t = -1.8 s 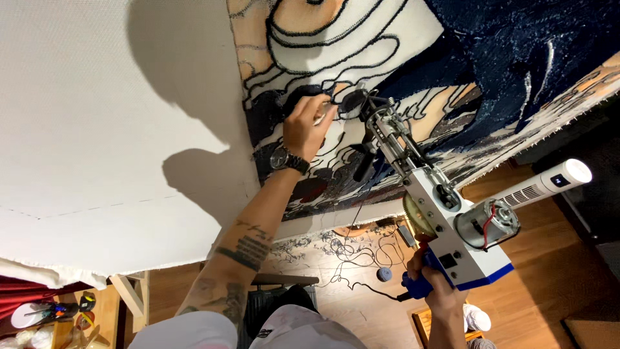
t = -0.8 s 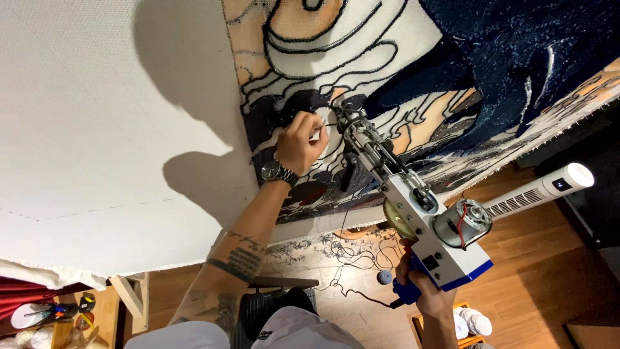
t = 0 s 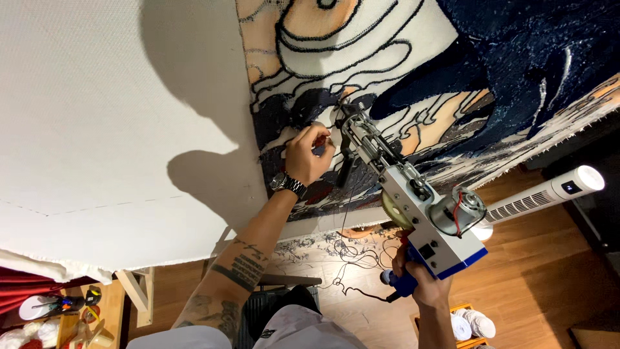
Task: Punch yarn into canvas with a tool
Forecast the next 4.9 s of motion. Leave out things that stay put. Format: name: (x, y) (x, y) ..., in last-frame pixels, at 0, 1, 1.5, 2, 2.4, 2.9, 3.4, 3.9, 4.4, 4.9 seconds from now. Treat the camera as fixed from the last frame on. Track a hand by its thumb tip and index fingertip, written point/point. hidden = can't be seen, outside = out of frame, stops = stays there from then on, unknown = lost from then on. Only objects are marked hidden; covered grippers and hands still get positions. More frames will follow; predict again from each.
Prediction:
white and blue tufting gun: (414, 206) (412, 197) (392, 178) (386, 178) (402, 187) (431, 213) (423, 203) (444, 217) (430, 211) (420, 205)
left hand: (327, 141)/(328, 138) (361, 161)/(360, 158) (359, 141)/(355, 142) (356, 134)/(356, 134) (363, 141)/(354, 143) (372, 155)/(369, 148) (356, 160)/(354, 155) (346, 123)/(345, 117) (337, 107)/(345, 109) (336, 109)/(342, 110)
right hand: (407, 262)/(405, 236) (406, 255)/(406, 227) (377, 224)/(379, 226) (373, 220)/(371, 233) (386, 233)/(388, 221) (420, 268)/(421, 245) (416, 261)/(411, 233) (432, 270)/(434, 241) (420, 268)/(420, 238) (415, 260)/(415, 231)

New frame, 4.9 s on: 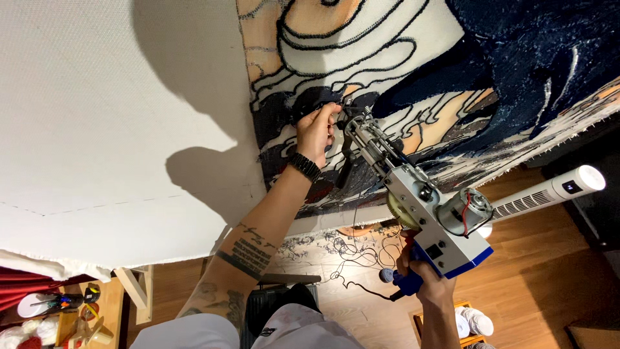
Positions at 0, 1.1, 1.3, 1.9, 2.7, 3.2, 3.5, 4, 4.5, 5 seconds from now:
white and blue tufting gun: (418, 206) (400, 180) (386, 175) (384, 181) (394, 207) (397, 208) (395, 207) (393, 198) (392, 188) (393, 185)
left hand: (334, 107)/(340, 108) (338, 141)/(331, 157) (326, 139)/(318, 149) (319, 135)/(310, 152) (330, 156)/(313, 168) (331, 157)/(311, 168) (330, 157)/(310, 168) (330, 151)/(311, 164) (328, 147)/(316, 162) (331, 149)/(321, 162)
right hand: (413, 260)/(414, 231) (388, 233)/(386, 220) (377, 224)/(386, 213) (367, 227)/(366, 235) (380, 258)/(393, 238) (384, 265)/(385, 243) (381, 264)/(384, 239) (379, 256)/(388, 230) (373, 248)/(379, 247) (378, 251)/(387, 232)

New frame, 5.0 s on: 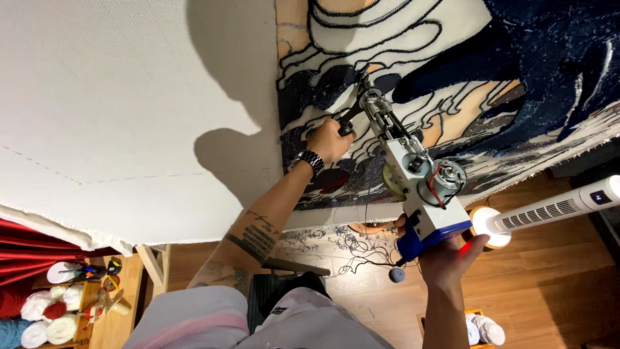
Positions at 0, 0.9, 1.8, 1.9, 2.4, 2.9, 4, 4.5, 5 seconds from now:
white and blue tufting gun: (411, 172) (410, 175) (412, 178) (411, 183) (431, 205) (426, 197) (417, 182) (412, 174) (406, 169)
left hand: (351, 134)/(340, 146) (343, 127)/(330, 137) (345, 135)/(327, 138) (348, 139)/(328, 147) (367, 87)/(369, 78) (362, 82)/(375, 69) (358, 81)/(365, 74) (361, 135)/(355, 131) (341, 123)/(333, 139)
right hand: (391, 236)/(402, 218) (389, 213)/(391, 232) (395, 229)/(393, 238) (396, 237)/(397, 246) (411, 249)/(410, 256) (408, 247)/(411, 234) (396, 225)/(398, 215) (391, 217)/(398, 220) (382, 210)/(386, 225)

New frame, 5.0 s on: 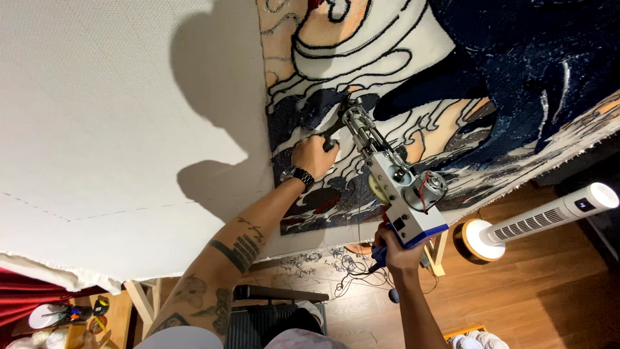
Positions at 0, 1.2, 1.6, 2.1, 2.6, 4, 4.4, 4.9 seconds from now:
white and blue tufting gun: (395, 184) (393, 189) (395, 178) (410, 194) (434, 220) (412, 206) (412, 202) (408, 193)
left hand: (331, 143)/(324, 158) (325, 147)/(318, 162) (329, 135)/(319, 148) (354, 132)/(342, 132) (354, 110)/(344, 106) (341, 122)/(338, 120) (340, 123)/(336, 122) (353, 149)/(352, 149)
right hand: (376, 224)/(380, 239) (378, 234)/(379, 228) (377, 220)/(378, 223) (394, 244)/(403, 223) (418, 269)/(419, 251) (403, 261)/(402, 237) (403, 258)/(403, 231) (397, 241)/(395, 223)

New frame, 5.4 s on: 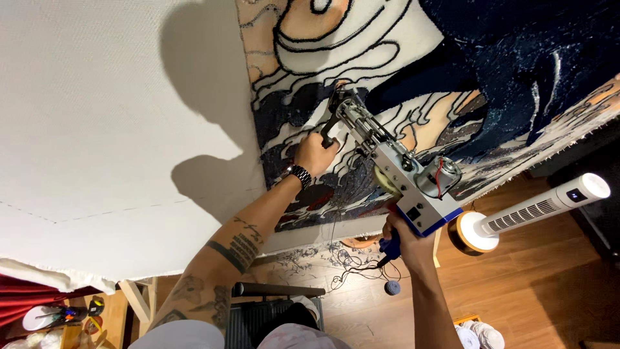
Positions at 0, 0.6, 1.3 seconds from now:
white and blue tufting gun: (400, 174) (404, 168) (430, 195)
left hand: (332, 140)/(324, 158) (332, 131)/(325, 145) (378, 163)/(376, 158)
right hand: (388, 214)/(389, 218) (390, 207)/(392, 218) (418, 241)/(413, 222)

